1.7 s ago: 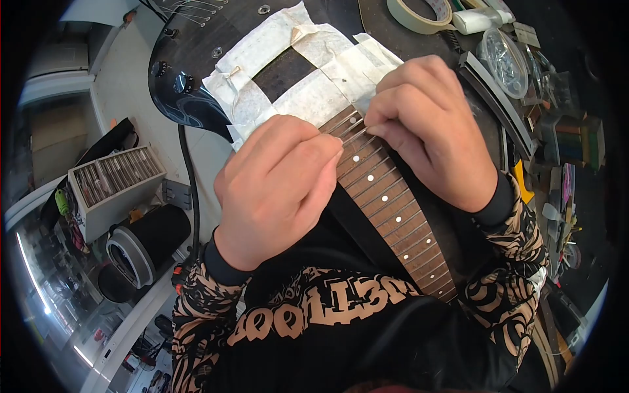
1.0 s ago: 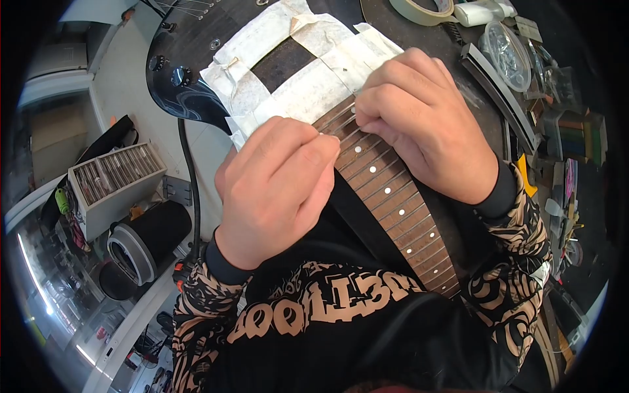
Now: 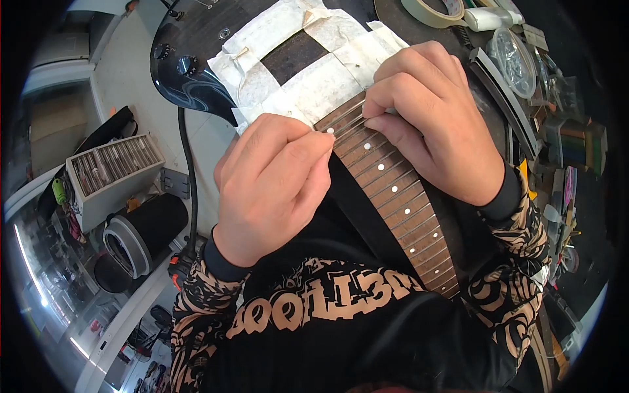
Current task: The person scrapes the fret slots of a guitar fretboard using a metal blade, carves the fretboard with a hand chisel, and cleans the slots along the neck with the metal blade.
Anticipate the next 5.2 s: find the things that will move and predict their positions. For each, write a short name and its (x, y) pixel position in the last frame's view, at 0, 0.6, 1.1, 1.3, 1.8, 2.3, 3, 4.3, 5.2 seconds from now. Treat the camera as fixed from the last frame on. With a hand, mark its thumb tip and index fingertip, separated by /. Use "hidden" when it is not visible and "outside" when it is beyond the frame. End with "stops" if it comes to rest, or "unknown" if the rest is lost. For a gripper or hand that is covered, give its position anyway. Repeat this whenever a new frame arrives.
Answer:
thin metal blade: (349, 129) (344, 131) (352, 137) (353, 136) (353, 140) (347, 135) (346, 144) (338, 141) (336, 141)
left hand: (315, 157)/(324, 139) (314, 158)/(321, 142) (320, 158)/(331, 146) (318, 154)/(330, 146) (320, 151)/(332, 144) (315, 151)/(321, 144) (317, 156)/(325, 148) (310, 156)/(316, 148) (304, 156)/(312, 148)
right hand: (378, 122)/(379, 110) (369, 126)/(369, 115) (378, 131)/(376, 122) (380, 127)/(379, 116) (376, 129)/(373, 121) (373, 128)/(374, 120) (371, 132)/(370, 125) (365, 134)/(360, 123) (363, 134)/(357, 122)

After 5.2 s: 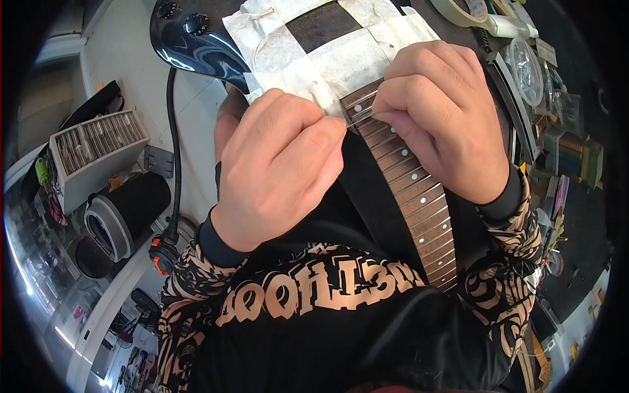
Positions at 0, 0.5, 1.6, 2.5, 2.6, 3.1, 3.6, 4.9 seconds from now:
thin metal blade: (360, 121) (362, 123) (400, 104) (400, 96) (400, 97) (399, 95) (405, 107) (392, 98)
left hand: (319, 134)/(335, 125) (325, 137)/(339, 125) (356, 119)/(377, 109) (364, 120)/(379, 103) (362, 121)/(379, 104) (365, 109)/(382, 101) (369, 117)/(385, 112) (363, 108)/(377, 104)
right hand: (387, 116)/(388, 103) (390, 119)/(391, 105) (423, 101)/(427, 89) (422, 98)/(427, 83) (424, 98)/(427, 83) (422, 95)/(429, 79) (427, 104)/(433, 92) (410, 101)/(417, 85)

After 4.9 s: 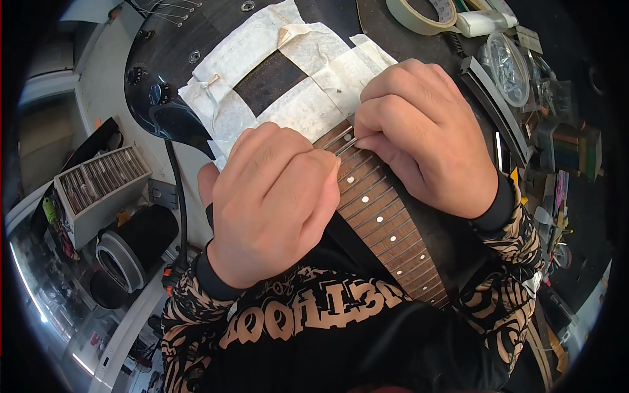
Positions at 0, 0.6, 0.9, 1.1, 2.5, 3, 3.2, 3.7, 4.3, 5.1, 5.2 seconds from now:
thin metal blade: (346, 148) (337, 156) (339, 163) (337, 157) (337, 157) (334, 156) (338, 163) (327, 165) (331, 171) (323, 179) (322, 178)
left hand: (319, 163)/(326, 162) (311, 176)/(316, 171) (313, 178)/(318, 176) (311, 179)/(314, 177) (310, 170)/(318, 170) (311, 173)/(320, 174) (312, 172)/(319, 174) (303, 182)/(307, 177) (307, 180)/(312, 183) (298, 189)/(302, 192) (297, 188)/(301, 191)
right hand: (370, 143)/(369, 131) (361, 150)/(359, 138) (363, 152)/(362, 143) (364, 151)/(362, 139) (362, 148)/(360, 141) (363, 151)/(360, 144) (363, 152)/(360, 145) (353, 157)/(349, 148) (356, 161)/(347, 154) (348, 164)/(344, 159) (348, 165)/(344, 163)

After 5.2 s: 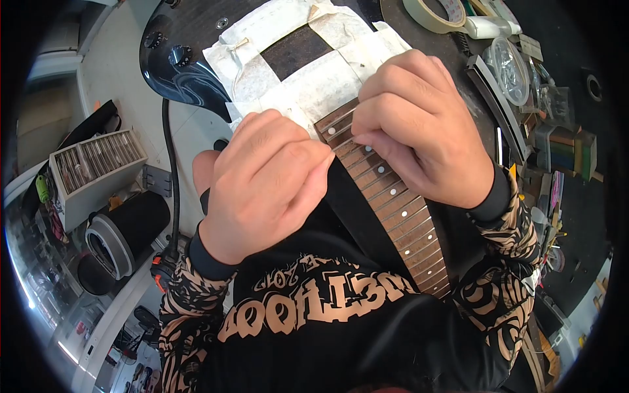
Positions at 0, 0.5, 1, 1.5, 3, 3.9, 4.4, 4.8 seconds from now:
thin metal blade: (342, 143) (336, 135) (339, 134) (336, 140) (363, 103) (371, 100) (365, 95) (370, 100)
left hand: (314, 154)/(321, 153) (313, 150)/(317, 149) (310, 148)/(312, 147) (310, 153)/(314, 153) (319, 127)/(325, 127) (337, 118)/(347, 110) (334, 112)/(344, 106) (338, 111)/(345, 108)
right hand: (367, 135)/(366, 128) (365, 132)/(362, 124) (367, 127)/(367, 119) (361, 133)/(360, 126) (400, 102)/(402, 81) (396, 101)/(401, 85) (388, 93)/(392, 80) (392, 94)/(402, 83)

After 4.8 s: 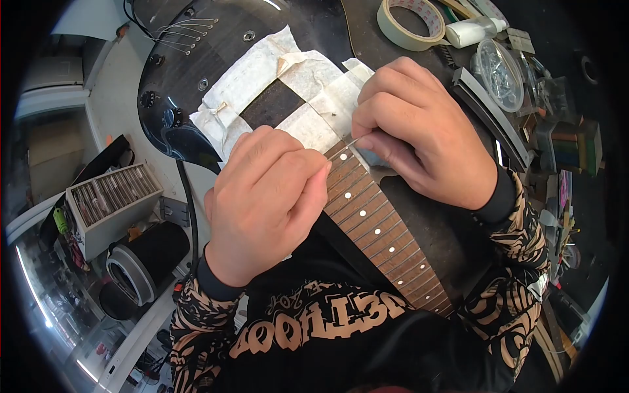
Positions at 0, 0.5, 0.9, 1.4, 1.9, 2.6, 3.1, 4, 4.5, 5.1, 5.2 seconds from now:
right hand: (365, 137)/(370, 128) (369, 137)/(372, 128) (369, 128)/(373, 118) (362, 143)/(360, 133) (359, 139)/(359, 128) (362, 136)/(361, 124) (365, 137)/(363, 127) (354, 139)/(356, 127) (357, 144)/(356, 133) stops

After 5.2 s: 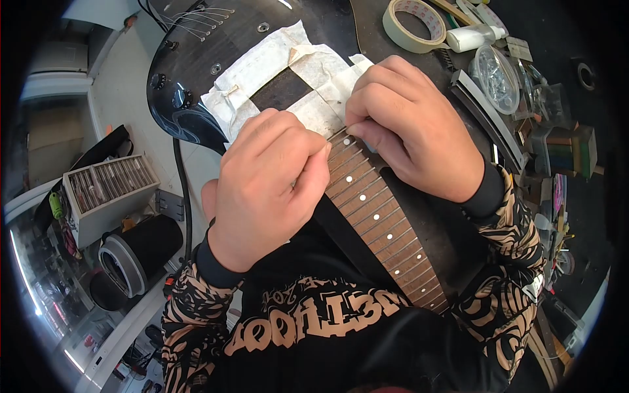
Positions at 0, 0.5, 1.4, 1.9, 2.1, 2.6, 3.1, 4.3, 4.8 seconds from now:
thin metal blade: (337, 134) (336, 135) (329, 138) (328, 141) (328, 141) (325, 137) (282, 42) (317, 144) (320, 157)
left hand: (317, 150)/(317, 153) (316, 148)/(316, 151) (310, 153)/(309, 156) (309, 162)/(307, 162) (308, 164)/(306, 164) (307, 151)/(307, 157) (206, 102)/(186, 96) (287, 163)/(291, 155) (296, 176)/(300, 167)
right hand: (360, 129)/(361, 119) (358, 128)/(359, 120) (354, 133)/(352, 124) (352, 135)/(349, 125) (352, 136)/(350, 128) (352, 132)/(346, 125) (390, 43)/(395, 27) (345, 136)/(337, 123) (346, 149)/(339, 140)

